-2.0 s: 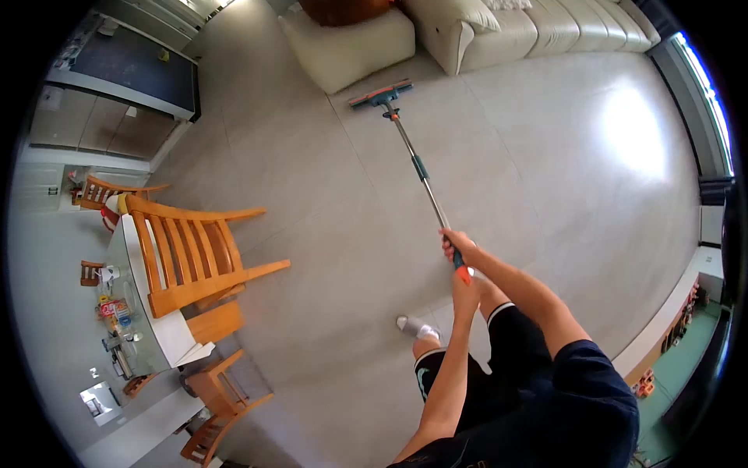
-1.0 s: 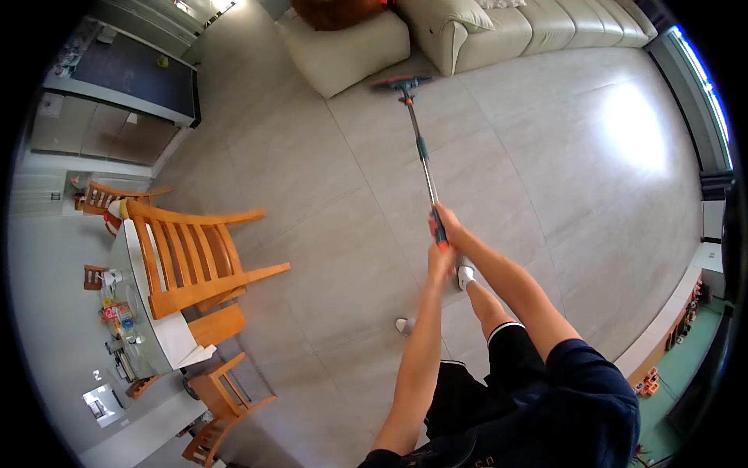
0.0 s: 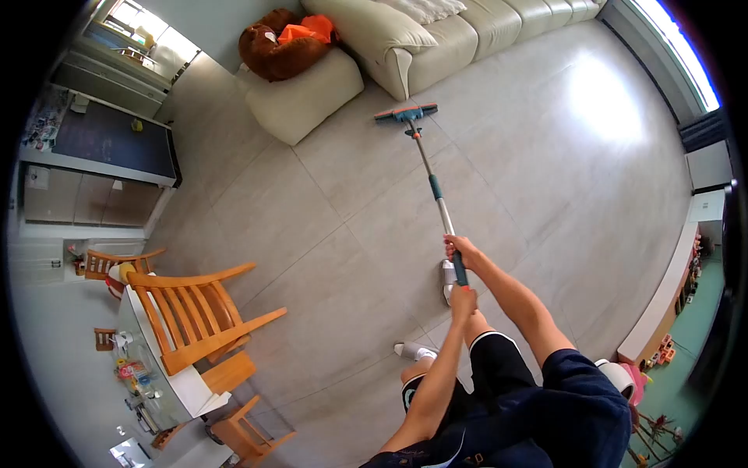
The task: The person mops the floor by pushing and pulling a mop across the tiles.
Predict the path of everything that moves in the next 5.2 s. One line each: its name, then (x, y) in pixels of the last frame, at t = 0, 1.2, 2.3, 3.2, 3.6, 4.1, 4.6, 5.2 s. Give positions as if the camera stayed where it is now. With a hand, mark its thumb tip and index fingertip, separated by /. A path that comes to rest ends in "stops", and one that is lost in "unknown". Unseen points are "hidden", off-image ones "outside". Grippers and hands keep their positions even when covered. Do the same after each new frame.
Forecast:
teal and orange sponge mop: (436, 187) (465, 127) (470, 15) (547, 40) (535, 63) (551, 20) (542, 26) (554, 11)
left hand: (472, 291)/(468, 288) (428, 209)/(426, 208) (443, 5)/(445, 2) (540, 44)/(540, 42) (527, 90)/(521, 87) (539, 33)/(537, 31) (532, 36)/(530, 35) (545, 23)/(542, 21)
right hand: (445, 239)/(448, 245) (447, 177)/(441, 179) (455, 44)/(454, 45) (527, 57)/(527, 61) (519, 72)/(519, 78) (525, 15)/(525, 17) (523, 10)/(525, 12) outside

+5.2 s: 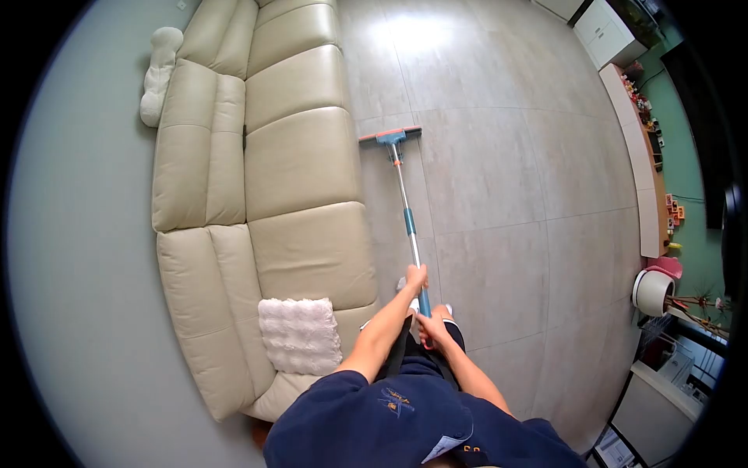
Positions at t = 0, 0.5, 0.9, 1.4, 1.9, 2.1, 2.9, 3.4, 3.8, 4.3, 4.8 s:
teal and orange sponge mop: (409, 221) (387, 116) (384, 48) (396, 92) (382, 58) (369, 31) outside outside outside outside outside
left hand: (425, 265)/(424, 274) (397, 154)/(396, 157) (394, 78)/(393, 80) (410, 131)/(409, 136) (393, 94)/(392, 95) (379, 65)/(379, 67) outside outside outside outside outside
right hand: (417, 317)/(422, 323) (383, 187)/(389, 191) (385, 86)/(390, 88) (406, 150)/(411, 155) (389, 94)/(394, 103) (370, 49)/(374, 57) outside outside outside outside outside

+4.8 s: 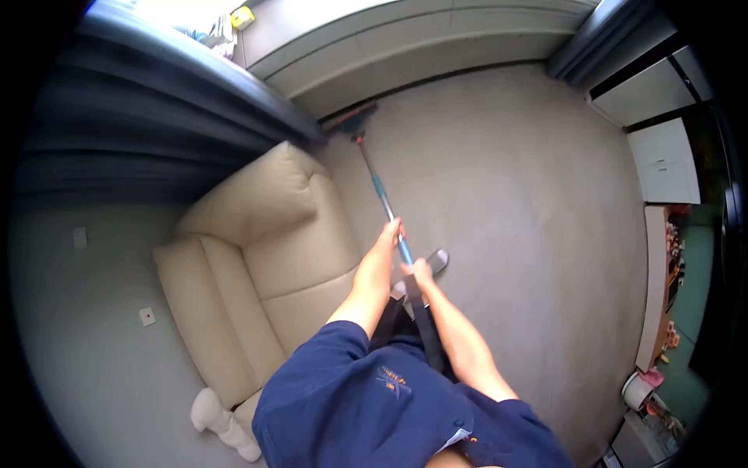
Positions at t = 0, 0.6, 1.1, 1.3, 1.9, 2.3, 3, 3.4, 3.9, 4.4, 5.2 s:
teal and orange sponge mop: (380, 187) (369, 227) (399, 287) (396, 297) (428, 373) (423, 384) (429, 447) (443, 464) (446, 461) (449, 466) outside
left hand: (398, 218)/(397, 223) (397, 264)/(395, 269) (425, 322)/(424, 327) (421, 315)/(422, 321) (443, 388)/(443, 392) (445, 403)/(444, 403) (440, 450)/(440, 451) outside outside (459, 462)/(458, 464) outside
right hand: (402, 266)/(412, 270) (391, 315)/(396, 324) (423, 373)/(432, 373) (416, 374)/(421, 379) (443, 433)/(447, 431) (441, 430)/(443, 429) (436, 467)/(438, 467) outside outside outside outside

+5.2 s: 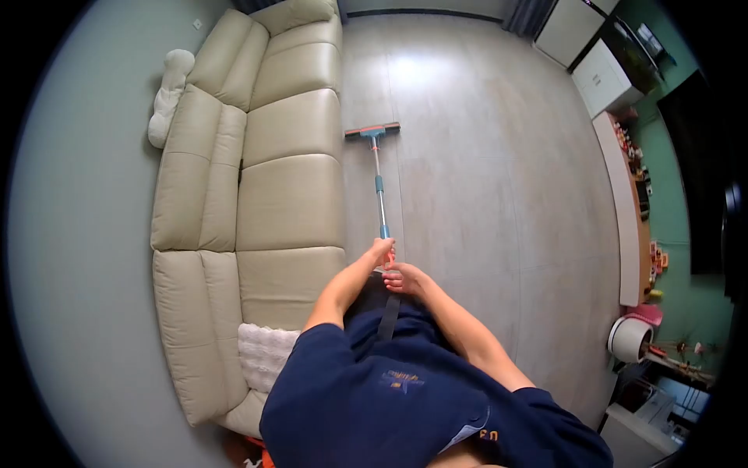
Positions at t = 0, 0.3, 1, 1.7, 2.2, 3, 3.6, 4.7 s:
teal and orange sponge mop: (379, 184) (372, 180) (370, 326) (391, 322) (401, 330) (380, 444) (403, 451) outside
left hand: (400, 242)/(398, 247) (388, 234)/(388, 239) (380, 400)/(379, 399) (402, 399)/(401, 404) (410, 388)/(408, 393) outside outside outside
right hand: (389, 268)/(387, 271) (383, 238)/(374, 248) (367, 377)/(371, 379) (382, 376)/(390, 379) (392, 371)/(398, 376) (382, 460)/(385, 463) outside outside

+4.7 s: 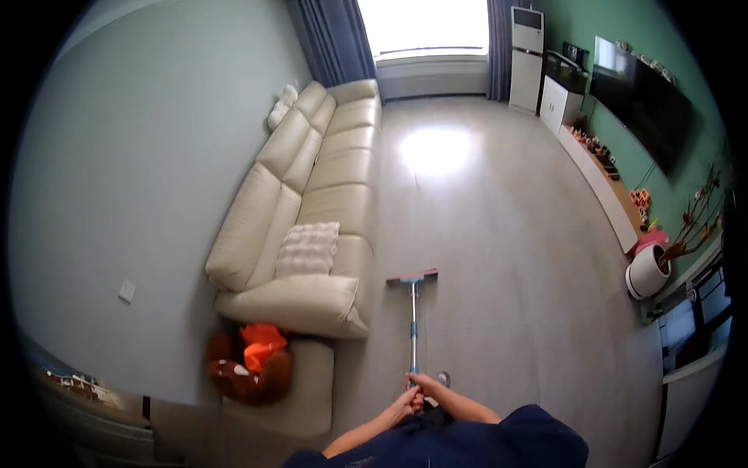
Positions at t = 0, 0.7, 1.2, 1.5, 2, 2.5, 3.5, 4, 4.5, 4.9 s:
teal and orange sponge mop: (414, 329) (385, 456) outside outside outside outside (434, 413) (482, 317) (468, 260) (448, 215)
left hand: (420, 385)/(415, 394) outside outside outside outside outside outside (500, 383)/(495, 387) (479, 318)/(473, 320) (456, 260)/(454, 262)
right hand: (405, 374)/(406, 381) outside outside outside outside outside (420, 429)/(420, 434) (480, 348)/(481, 350) (472, 310)/(468, 318) (454, 256)/(452, 263)

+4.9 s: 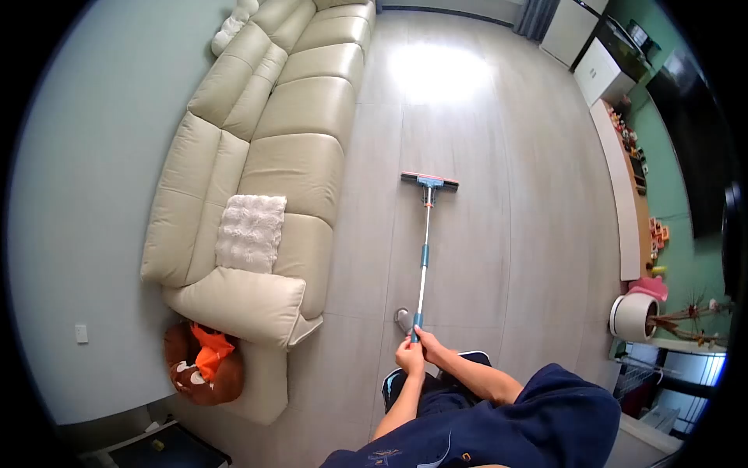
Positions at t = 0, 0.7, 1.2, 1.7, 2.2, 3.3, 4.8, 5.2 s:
teal and orange sponge mop: (424, 255) (443, 150) (445, 100) (436, 56) (435, 40) (438, 9) outside outside
left hand: (416, 339)/(413, 338) (441, 214)/(438, 216) (442, 147)/(441, 148) (437, 82)/(434, 83) (436, 61)/(432, 62) (441, 22)/(439, 21) outside outside
right hand: (417, 323)/(412, 332) (438, 206)/(434, 214) (439, 140)/(436, 145) (431, 86)/(429, 91) (432, 63)/(430, 67) (433, 22)/(433, 25) outside outside

